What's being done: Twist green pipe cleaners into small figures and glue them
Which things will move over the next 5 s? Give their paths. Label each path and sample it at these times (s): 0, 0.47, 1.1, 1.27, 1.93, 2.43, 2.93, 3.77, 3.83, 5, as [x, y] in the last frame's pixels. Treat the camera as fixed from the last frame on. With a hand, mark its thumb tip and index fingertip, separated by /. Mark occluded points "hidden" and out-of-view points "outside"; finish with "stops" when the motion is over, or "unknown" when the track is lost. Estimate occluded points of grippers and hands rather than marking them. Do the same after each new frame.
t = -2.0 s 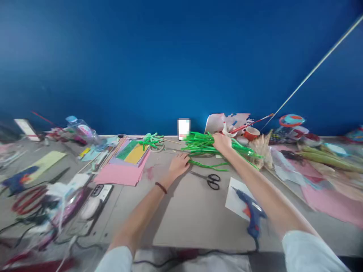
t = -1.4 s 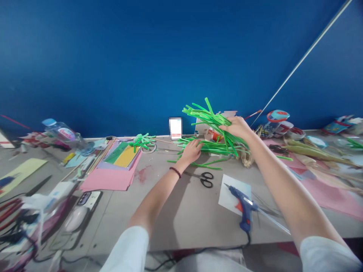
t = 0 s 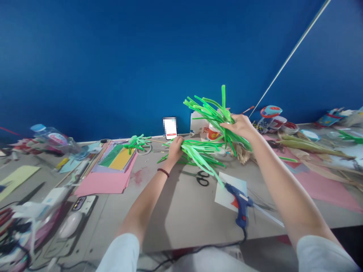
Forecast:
large bundle of green pipe cleaners: [226, 122] [225, 123] [226, 121] [224, 122] [210, 132] [213, 128] [220, 126] [201, 143] [201, 143] [194, 164]
bunch of mint and green pipe cleaners: [190, 150] [159, 139] [196, 147] [201, 149] [198, 150] [197, 149] [182, 148] [148, 146] [148, 148] [151, 146]
left hand: [185, 145]/[186, 142] [171, 135]/[173, 130] [181, 145]/[189, 138] [188, 149]/[191, 139] [184, 140]/[186, 143] [190, 151]/[189, 146] unknown
right hand: [221, 125]/[226, 126] [220, 125]/[226, 125] [224, 123]/[230, 125] [222, 125]/[226, 126] [209, 136]/[211, 131] [212, 131]/[214, 130] [218, 127]/[223, 128] [200, 143]/[203, 135] [200, 142]/[203, 135] [182, 172]/[177, 170]

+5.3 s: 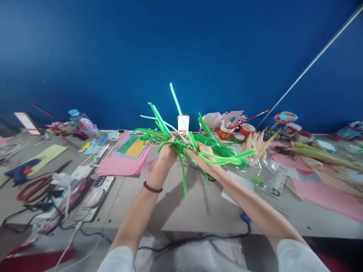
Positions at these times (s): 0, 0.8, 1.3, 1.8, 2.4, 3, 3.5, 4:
bunch of mint and green pipe cleaners: [174, 141] [191, 138] [207, 127] [177, 150] [169, 153] [176, 151] stops
twisted green pipe cleaner figure: [201, 155] [203, 139] [219, 127] [192, 152] [205, 142] [191, 155] [207, 145] [229, 143]
single green pipe cleaner: hidden hidden [165, 179] [158, 166] stops
single green pipe cleaner: hidden hidden [156, 179] hidden hidden [148, 192] stops
left hand: [176, 135]/[180, 133] [168, 146]/[175, 138] [164, 161]/[162, 156] [184, 156]/[187, 148] [173, 140]/[175, 141] [179, 141]/[179, 145] [180, 143]/[182, 143] [171, 139]/[176, 138]
right hand: [188, 150]/[188, 147] [189, 143]/[194, 150] [204, 129]/[206, 136] [180, 161]/[182, 164] [190, 141]/[189, 144] [187, 155]/[187, 154] [192, 146]/[193, 144] [217, 137]/[216, 138]

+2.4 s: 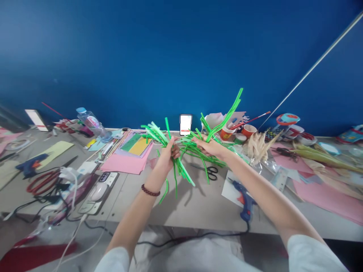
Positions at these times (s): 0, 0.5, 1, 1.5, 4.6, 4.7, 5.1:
bunch of mint and green pipe cleaners: [172, 150] [178, 149] [177, 149] [179, 150] [184, 159] [183, 157] [168, 155]
twisted green pipe cleaner figure: [206, 141] [193, 153] [209, 144] [232, 143] [203, 164] [203, 164] [211, 146]
left hand: [176, 138]/[178, 139] [181, 139]/[181, 144] [183, 141]/[184, 142] [173, 137]/[179, 137] [194, 157]/[191, 152] [195, 154]/[193, 150] [181, 147]/[178, 143]
right hand: [192, 139]/[191, 143] [188, 153]/[189, 153] [194, 144]/[195, 143] [219, 136]/[217, 137] [201, 154]/[195, 153] [200, 154]/[196, 156] [198, 140]/[198, 144]

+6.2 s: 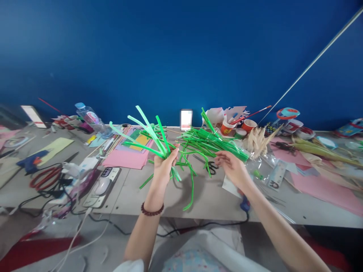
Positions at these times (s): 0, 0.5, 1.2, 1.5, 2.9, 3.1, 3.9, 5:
bunch of mint and green pipe cleaners: [166, 155] [172, 160] [174, 162] [174, 166] [176, 171] [177, 172] hidden [179, 173]
black-handled scissors: [209, 165] [214, 166] [217, 167] [205, 174] [201, 175] stops
left hand: [178, 150]/[178, 147] [184, 151]/[185, 156] [187, 156]/[185, 151] [186, 159]/[183, 158] [188, 162]/[184, 161] [187, 164]/[186, 162] unknown
right hand: [219, 162]/[215, 158] [219, 169]/[218, 166] [220, 176]/[225, 167] [207, 182]/[212, 175] [204, 184]/[207, 179] [203, 184]/[207, 180] [200, 182]/[206, 179] [200, 182]/[205, 183]

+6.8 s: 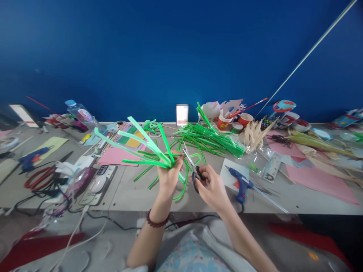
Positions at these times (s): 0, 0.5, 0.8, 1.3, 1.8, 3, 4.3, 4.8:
large bundle of green pipe cleaners: [213, 140] [213, 140] [213, 140] [213, 140] [213, 140] [213, 140] [215, 135] [218, 125]
bunch of mint and green pipe cleaners: [169, 164] [169, 164] [168, 162] [167, 161] [151, 158] [168, 160] [193, 135] [192, 132]
black-handled scissors: [194, 168] [194, 169] [196, 168] [198, 167] [204, 171] [203, 174] stops
bent green pipe cleaner: hidden hidden hidden hidden [185, 159] [204, 162] hidden hidden
left hand: [183, 157]/[181, 157] [182, 156]/[181, 157] [183, 155]/[180, 155] [181, 154]/[177, 154] [161, 150]/[158, 148] [175, 150]/[177, 147] [186, 140]/[193, 134] unknown

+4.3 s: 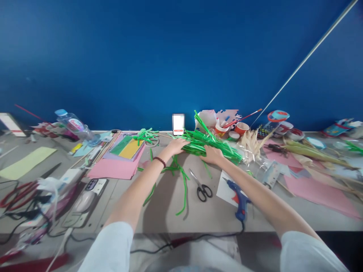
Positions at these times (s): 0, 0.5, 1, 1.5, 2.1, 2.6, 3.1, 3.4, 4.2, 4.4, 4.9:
large bundle of green pipe cleaners: [212, 144] [215, 135] [218, 141] stops
twisted green pipe cleaner figure: [176, 165] [176, 165] [176, 165] [184, 143] [212, 138] [208, 140] [221, 138] [215, 143] [206, 142] [197, 160] [177, 182]
single green pipe cleaner: hidden hidden hidden [173, 155] [177, 148] [162, 125] [196, 145] hidden hidden hidden hidden
right hand: [200, 155]/[205, 148] [211, 142]/[207, 137] [194, 150]/[196, 143] [194, 145]/[192, 143] [207, 134]/[208, 142] [203, 141]/[200, 146] [214, 138]/[212, 144] [204, 149]/[206, 154] [202, 147]/[203, 147] [200, 159]/[199, 158] [188, 165]/[186, 167]

